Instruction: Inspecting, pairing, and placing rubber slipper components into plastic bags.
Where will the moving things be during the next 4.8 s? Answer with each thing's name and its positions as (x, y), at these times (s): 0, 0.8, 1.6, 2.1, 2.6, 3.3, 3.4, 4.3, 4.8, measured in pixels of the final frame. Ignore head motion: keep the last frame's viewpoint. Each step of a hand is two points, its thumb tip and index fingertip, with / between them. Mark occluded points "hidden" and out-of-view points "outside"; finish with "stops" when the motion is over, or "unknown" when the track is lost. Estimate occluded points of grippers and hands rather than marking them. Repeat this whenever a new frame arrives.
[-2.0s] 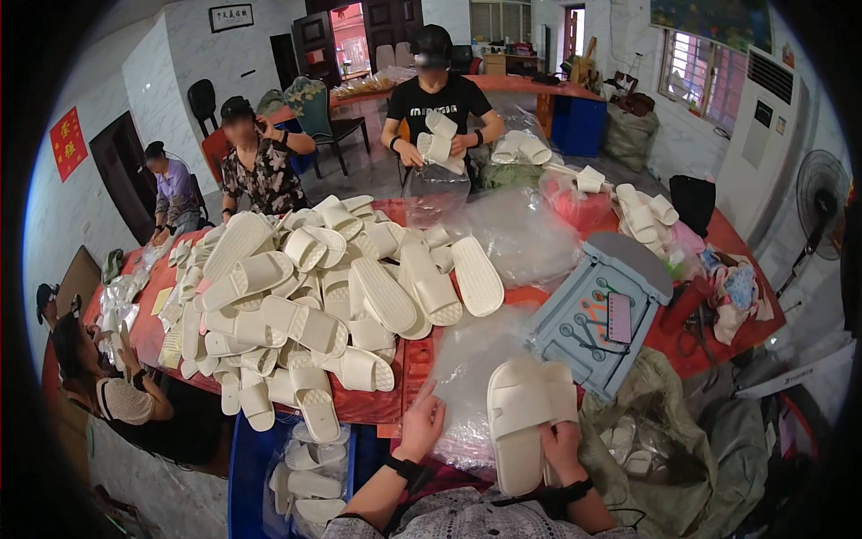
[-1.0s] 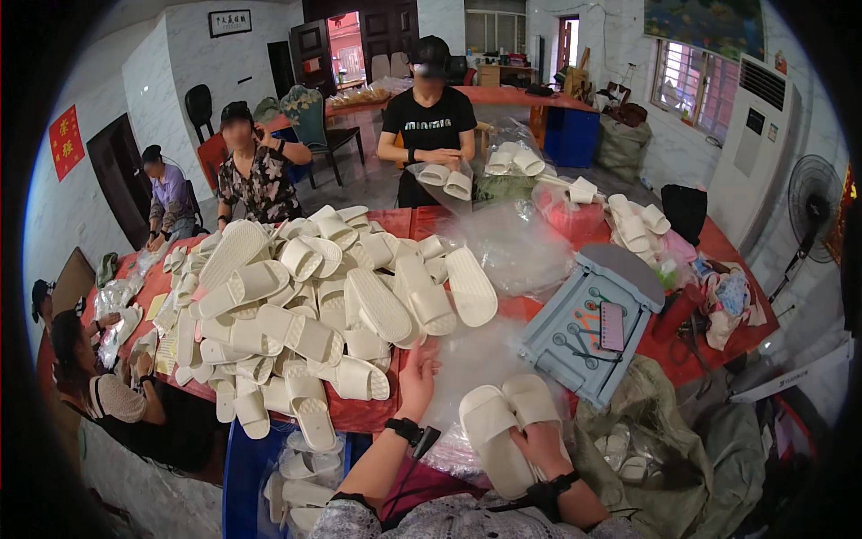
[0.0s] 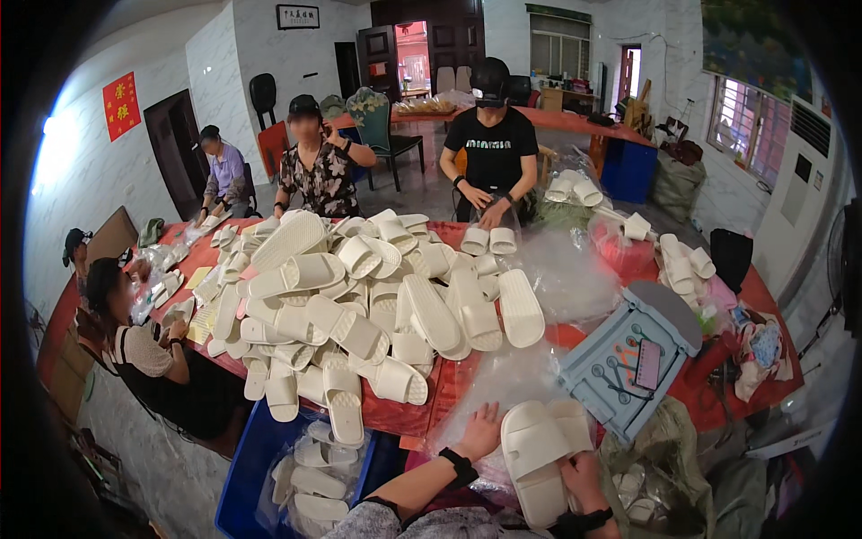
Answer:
pair of white rubber slippers: (545, 455) (542, 467) (537, 470) (530, 438) (506, 396) (501, 406) (501, 409) (494, 421) (315, 420)
clear plastic bag: (505, 391) (512, 402) (527, 405) (524, 417) (512, 410) (503, 424) (504, 423) (496, 429) (318, 433)
left hand: (502, 434)/(506, 410) (500, 439)/(508, 423) (507, 423)/(514, 410) (526, 449)/(545, 432) (507, 469)/(529, 455) (475, 441)/(454, 424) (480, 445)/(458, 425) (485, 459)/(488, 448) (313, 479)/(316, 463)
right hand: (557, 454)/(562, 450) (555, 471)/(556, 460) (547, 473)/(553, 470) (531, 444)/(540, 457) (505, 406)/(515, 411) (558, 424)/(567, 419) (542, 434)/(561, 427) (525, 459)/(527, 461) (501, 437)/(510, 420)

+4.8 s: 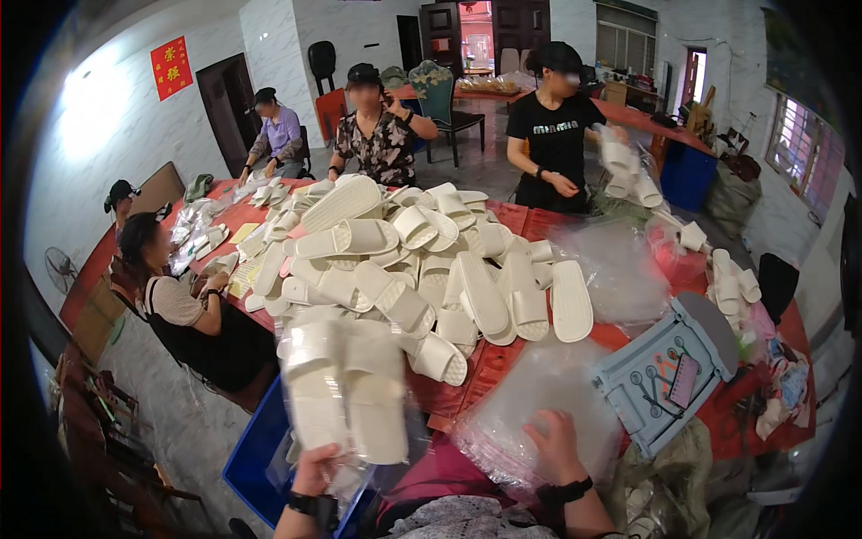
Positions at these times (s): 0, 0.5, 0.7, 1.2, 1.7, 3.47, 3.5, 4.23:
pair of white rubber slippers: (346, 388) (307, 466) (303, 464) (320, 445) stops
clear plastic bag: (347, 402) (314, 472) (311, 469) (319, 450) stops
left hand: (333, 448)/(338, 431) (288, 457)/(295, 457) (281, 460)/(287, 458) (374, 396)/(360, 389) (421, 372)/(399, 376) (465, 459)/(474, 432) (465, 459)/(475, 432) (481, 450)/(492, 425)
right hand: (530, 429)/(542, 413) (523, 438)/(544, 412) (521, 439)/(543, 413) (529, 440)/(550, 415) (528, 433)/(548, 409) (570, 465)/(580, 443) (571, 465)/(580, 443) (600, 495)/(598, 489)

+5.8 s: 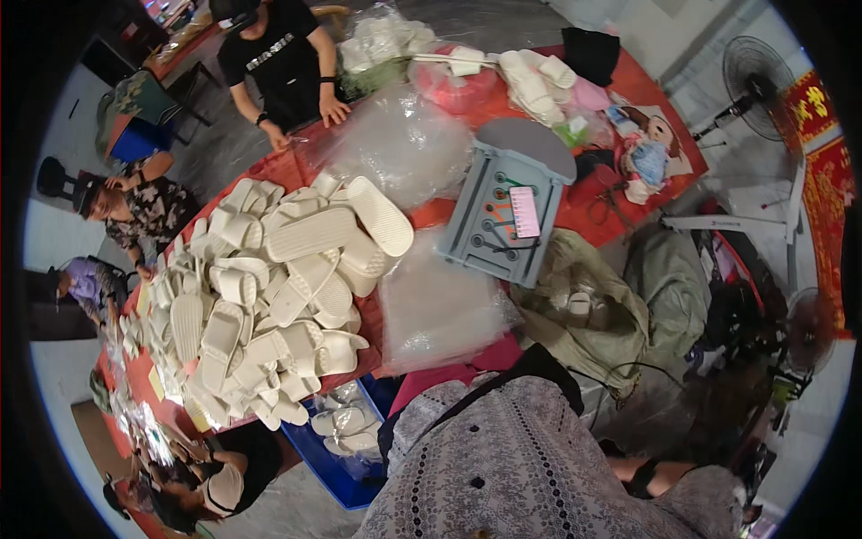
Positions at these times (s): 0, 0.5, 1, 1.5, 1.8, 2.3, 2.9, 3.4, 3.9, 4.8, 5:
black waist pouch with strap: hidden hidden hidden hidden hidden hidden hidden hidden hidden (571, 302) (560, 270)
left hand: (413, 482)/(420, 472) (415, 466)/(421, 455) (413, 458)/(418, 446) (400, 454)/(406, 442) (395, 454)/(402, 443) (391, 459)/(398, 448) (381, 466)/(387, 455) (370, 471)/(377, 460) (361, 457)/(369, 447) (404, 477)/(409, 461) (377, 443)/(396, 398)

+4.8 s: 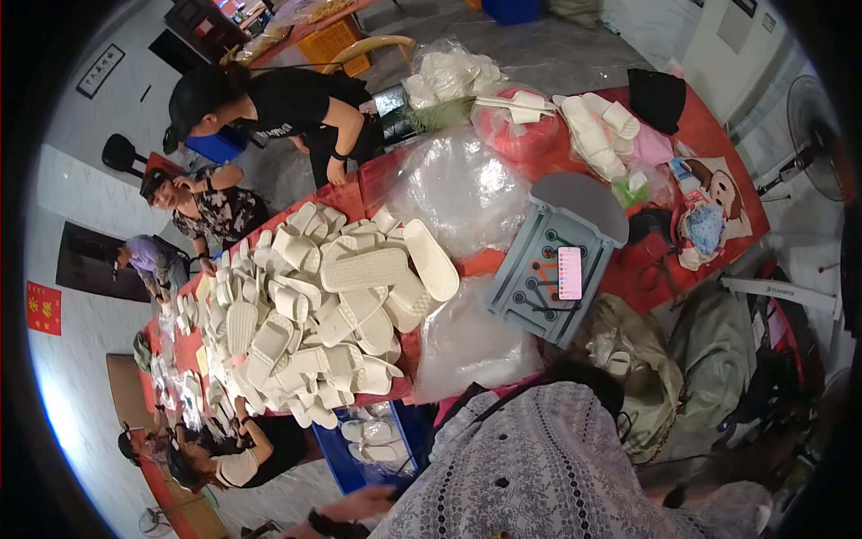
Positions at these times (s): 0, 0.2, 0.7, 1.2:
black waist pouch with strap: (582, 377) (561, 357) (444, 285) (435, 261)
left hand: (394, 494)/(404, 482) (364, 466)/(392, 436) (303, 414)/(324, 419) (344, 367)/(363, 378)
right hand: (648, 473)/(646, 464) (658, 425)/(645, 431) (575, 306)/(558, 312) (555, 269)/(547, 282)

